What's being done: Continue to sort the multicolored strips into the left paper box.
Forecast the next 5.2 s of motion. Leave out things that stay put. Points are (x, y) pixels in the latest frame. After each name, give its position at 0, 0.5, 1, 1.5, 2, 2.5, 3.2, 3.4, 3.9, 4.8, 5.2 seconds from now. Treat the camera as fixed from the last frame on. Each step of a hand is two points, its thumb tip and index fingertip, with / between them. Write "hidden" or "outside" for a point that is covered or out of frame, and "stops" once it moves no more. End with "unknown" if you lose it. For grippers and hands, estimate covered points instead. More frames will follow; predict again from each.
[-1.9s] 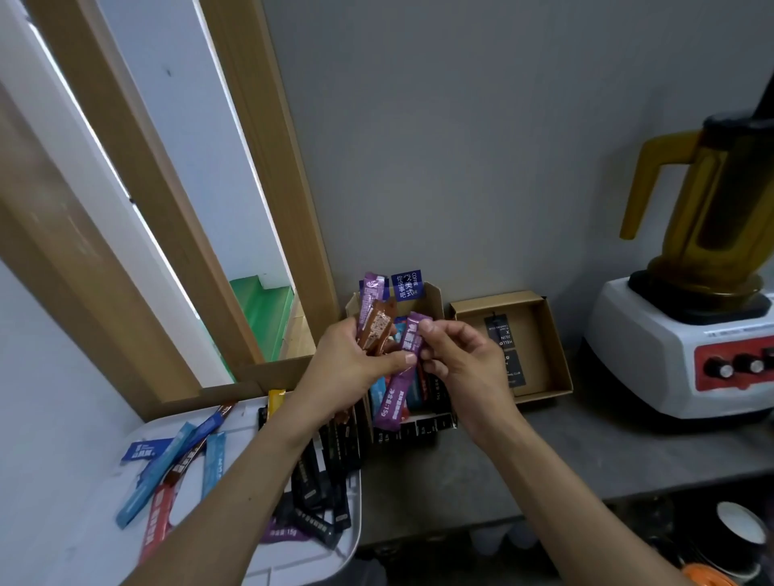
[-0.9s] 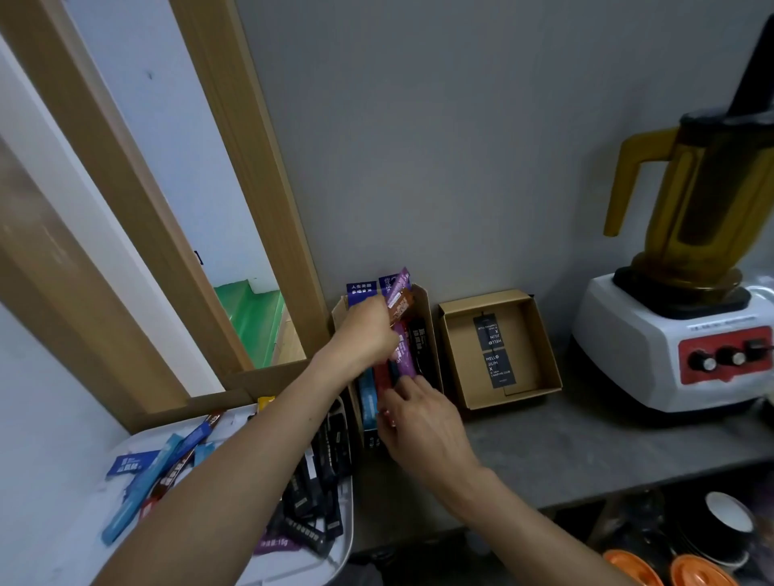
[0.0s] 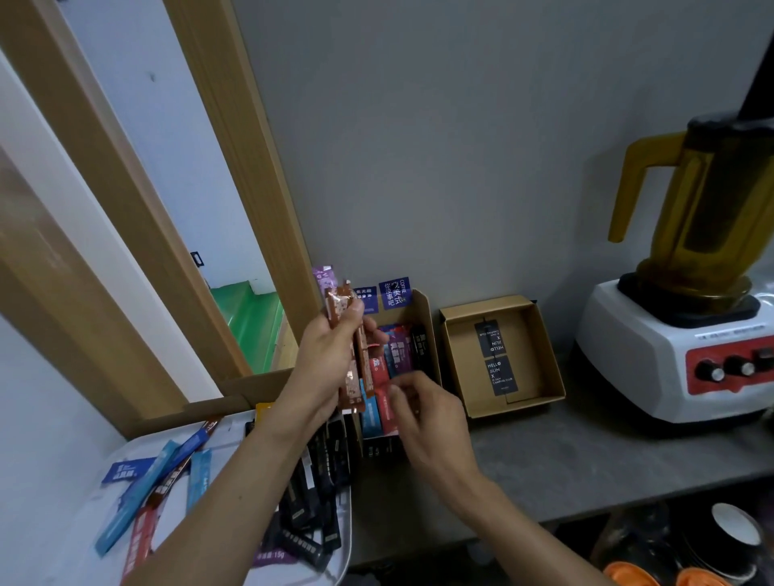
brown strip packet: (357, 350) (377, 362) (397, 364) (378, 352) (405, 353) (398, 365) (393, 366) stops
brown strip packet: (336, 308) (332, 308) (329, 314) (318, 299) (339, 347) (391, 308) (378, 294) (359, 321) (358, 363) (374, 355) (379, 362)
purple strip packet: (327, 283) (327, 268) (333, 272) (317, 253) (359, 314) (405, 287) (387, 262) (362, 277) (340, 290) (324, 284) (331, 286)
left hand: (361, 301)/(372, 323) (353, 300)/(361, 290) (367, 318)/(360, 309) (356, 297)/(350, 286) (382, 370)/(368, 366) (384, 330)/(382, 327) (409, 295)/(395, 303) (382, 295)/(383, 321) (353, 301)/(371, 319) (342, 284)/(363, 306) (369, 312)/(361, 307)
right hand: (389, 387)/(386, 388) (390, 393)/(393, 392) (393, 398)/(407, 390) (393, 389)/(401, 363) (419, 341)/(423, 334) (387, 411)/(390, 399) (384, 418)/(390, 391) (387, 413)/(396, 383) (373, 391)/(368, 403) (378, 419)/(382, 406) (385, 405)/(403, 396)

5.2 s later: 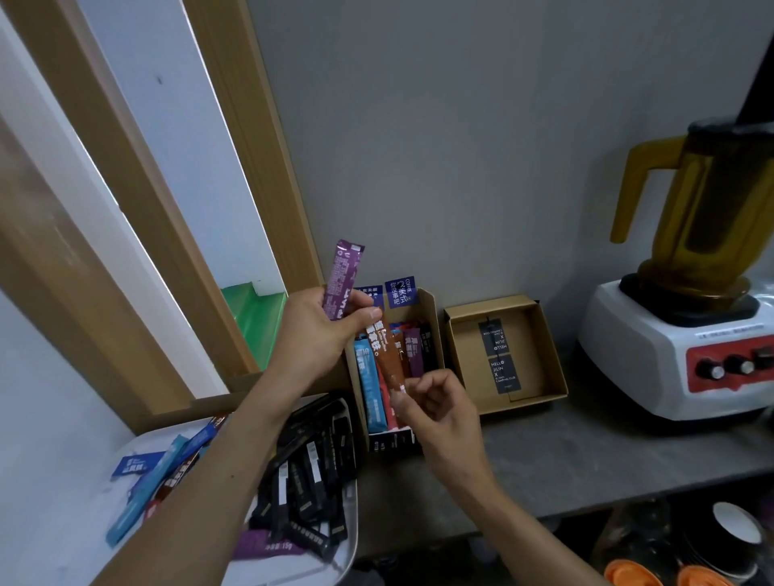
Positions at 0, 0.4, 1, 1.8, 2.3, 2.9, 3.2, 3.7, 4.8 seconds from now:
brown strip packet: (387, 356) (389, 368) (371, 388) stops
purple strip packet: (341, 283) (356, 277) (348, 322) (380, 344) (391, 359) (399, 369) (392, 369) (385, 372) (384, 385)
left hand: (378, 308)/(369, 304) (386, 294)/(376, 289) (342, 311)/(348, 296) (357, 295)/(362, 295) (378, 301)/(378, 296) (399, 332)/(400, 318) (395, 320)/(395, 323) (379, 328)/(379, 323) (210, 439)/(207, 440)
right hand: (393, 399)/(410, 390) (389, 399)/(398, 384) (367, 405)/(381, 402) (404, 392)/(409, 380) (404, 394)/(412, 379) (401, 354)/(420, 319) (395, 398)/(408, 373) (379, 428)/(377, 414) (273, 444)/(279, 436)

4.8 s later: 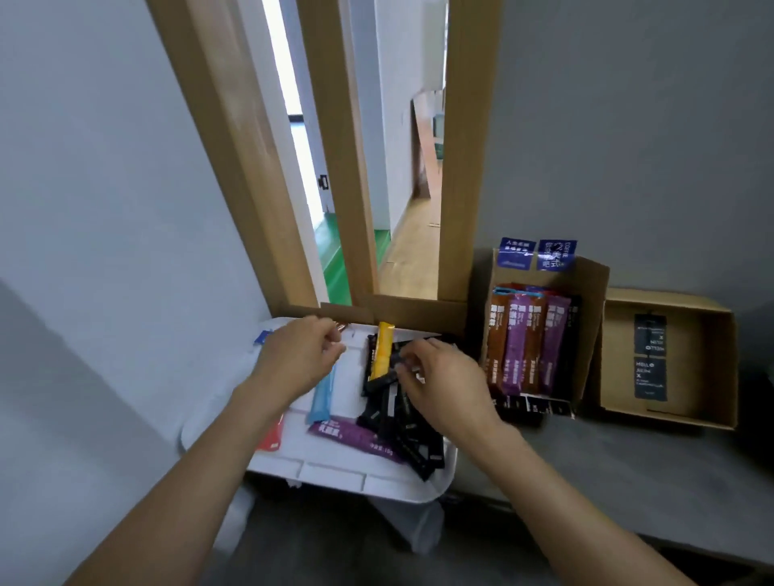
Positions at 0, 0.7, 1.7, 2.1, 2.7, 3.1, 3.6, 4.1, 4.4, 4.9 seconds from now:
yellow strip packet: (383, 349) (360, 354) (391, 314) (550, 330) (629, 356) (633, 338) (653, 336) (690, 335) stops
light blue strip packet: (323, 393) (323, 393) (309, 290) (467, 280) (585, 262) (612, 280) (607, 280) (552, 297) (569, 307) (575, 324)
dark blue strip packet: hidden (314, 342) (317, 253) (485, 242) (589, 237) (625, 264) (616, 259) (594, 254) (577, 250) (553, 244)
light blue strip packet: hidden (301, 358) (305, 352) (487, 354) (621, 342) (621, 351) (622, 361) (623, 370) (642, 378) (581, 344)
brown strip packet: hidden (332, 334) (284, 220) (455, 204) (587, 192) (638, 222) (624, 216) (544, 216) (563, 215) (547, 189)
dark blue strip packet: (262, 338) hidden hidden (419, 251) (514, 233) (570, 252) (562, 251) (503, 262) (517, 269) (498, 246)
left hand: (342, 340)/(338, 339) (335, 355)/(302, 337) (343, 270)/(333, 277) (489, 297)/(473, 278) (557, 290)/(555, 264) (576, 299)/(571, 272) (580, 295)/(570, 263) (566, 265)/(549, 277) (588, 279)/(563, 281) (550, 277)/(536, 266)
right hand: (399, 363)/(403, 358) (345, 347)/(366, 341) (386, 321)/(391, 316) (509, 352)/(539, 346) (558, 372)/(570, 366) (517, 393)/(524, 384) (518, 376)/(535, 365) (557, 353)/(553, 350) (532, 361)/(551, 351) (550, 371)/(568, 374)

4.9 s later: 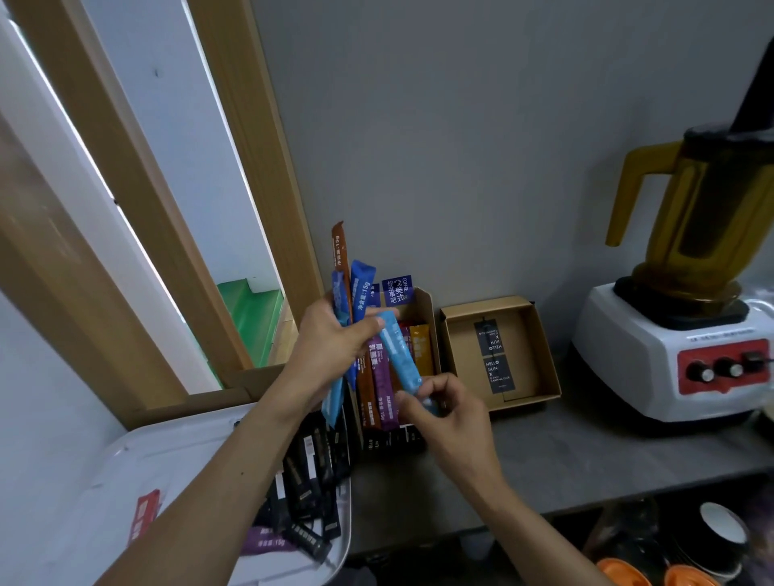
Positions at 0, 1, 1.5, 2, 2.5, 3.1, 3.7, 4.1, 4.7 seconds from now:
light blue strip packet: (402, 356) (412, 338) (410, 357) (413, 368) (407, 366) (406, 356) stops
dark blue strip packet: (360, 294) (350, 291) (379, 283) (420, 307) (413, 304) (368, 333) (385, 344) (398, 343) (402, 343)
light blue strip packet: (333, 399) (304, 405) (326, 391) (322, 380) (318, 371) (365, 398) (340, 377) (337, 383) (337, 385)
brown strip packet: (340, 250) (333, 245) (365, 239) (424, 274) (421, 270) (335, 271) (316, 251) (348, 263) (344, 256)
dark blue strip packet: (340, 297) (326, 292) (356, 283) (408, 299) (404, 295) (346, 311) (337, 256) (365, 279) (361, 275)
left hand: (381, 317)/(371, 309) (377, 318)/(363, 301) (397, 309)/(384, 303) (401, 329)/(396, 317) (408, 320)/(389, 301) (389, 306)/(388, 314) (358, 268)/(354, 284) (398, 300)/(371, 298) (392, 299)/(369, 293)
right hand: (403, 401)/(419, 398) (434, 324)/(445, 305) (403, 373)/(420, 340) (387, 430)/(392, 416) (378, 420)/(384, 399) (383, 403)/(386, 388) (412, 384)/(398, 379) (410, 392)/(409, 383) (400, 402)/(412, 395)

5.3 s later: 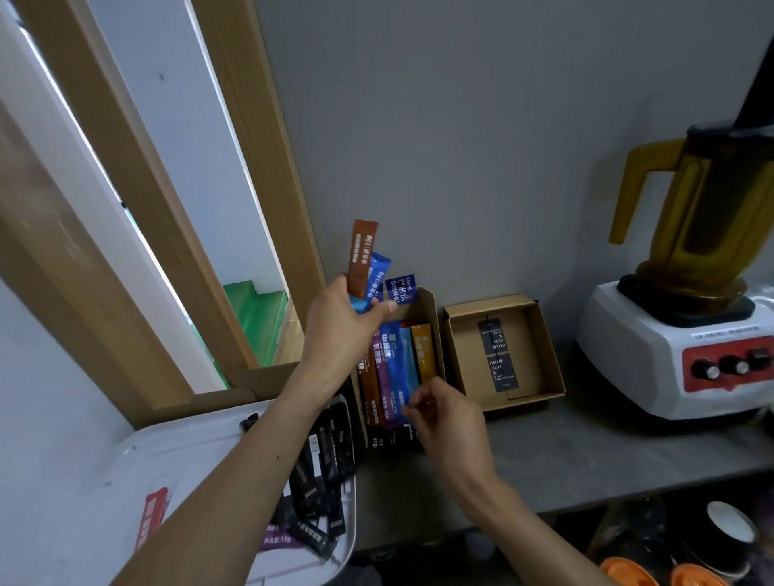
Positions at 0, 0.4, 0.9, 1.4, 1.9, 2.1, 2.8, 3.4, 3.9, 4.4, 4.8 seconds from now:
dark blue strip packet: (395, 372) (395, 374) (403, 389) stops
light blue strip packet: (341, 386) (342, 389) (362, 383) (404, 365) (397, 360) (397, 368) (384, 375) (389, 393) stops
brown strip packet: (362, 257) (342, 265) (335, 266) (315, 247) (358, 276) (376, 287) (366, 290) (379, 322) (392, 344) (405, 362) (438, 354)
dark blue strip packet: (376, 277) (360, 281) (356, 274) (333, 263) (371, 289) (385, 299) (376, 300) (372, 345) (358, 286) (376, 301) (375, 331)
left hand: (392, 297)/(369, 291) (383, 290)/(366, 296) (370, 277)/(368, 295) (351, 269)/(350, 273) (382, 300)/(373, 319) (390, 312)/(380, 323) (392, 307)/(371, 313) (391, 325)/(393, 316) (388, 298)/(369, 281) (396, 318)/(387, 311) (391, 365)/(387, 360)
right hand: (405, 409)/(412, 402) (395, 416)/(406, 390) (385, 401)/(388, 391) (414, 404)/(409, 395) (409, 399)/(404, 384) (409, 406)/(417, 377) (382, 430)/(372, 406) (398, 381)/(402, 372) (405, 394)/(405, 395) (404, 398)/(411, 383) (453, 358)/(448, 352)

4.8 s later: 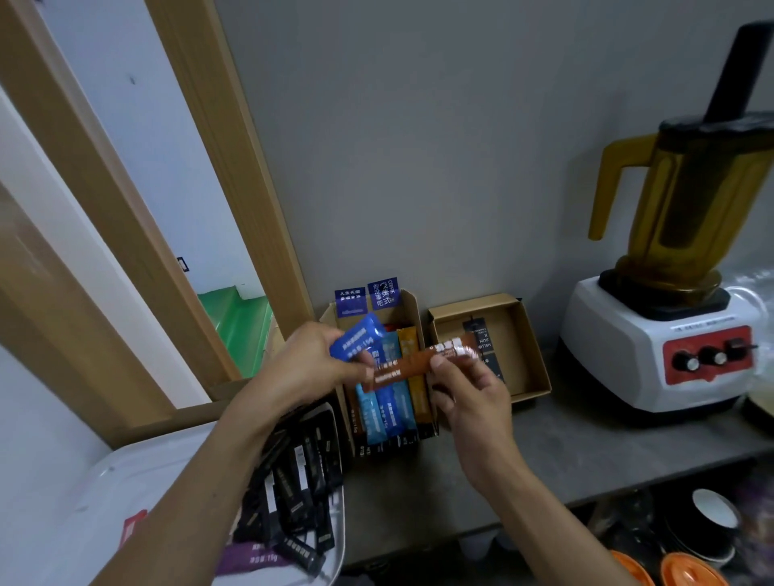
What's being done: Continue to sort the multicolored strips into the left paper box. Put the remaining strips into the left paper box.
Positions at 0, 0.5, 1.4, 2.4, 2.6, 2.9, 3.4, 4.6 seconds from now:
brown strip packet: (420, 361) (396, 392) (412, 365) stops
dark blue strip packet: (357, 338) (375, 311) (386, 304) (406, 365) (405, 376) (392, 385) (397, 376) (387, 388)
left hand: (374, 373)/(370, 367) (391, 335)/(391, 333) (408, 327)/(395, 319) (384, 405)/(378, 387) (396, 363)/(388, 351) (398, 333)/(400, 331) (391, 330)/(398, 335) (156, 497)/(148, 491)
right hand: (437, 363)/(432, 356) (404, 382)/(412, 365) (384, 429)/(384, 401) (426, 356)/(425, 350) (414, 368)/(413, 348) (395, 400)/(397, 381) (384, 440)/(382, 422) (249, 525)/(244, 503)

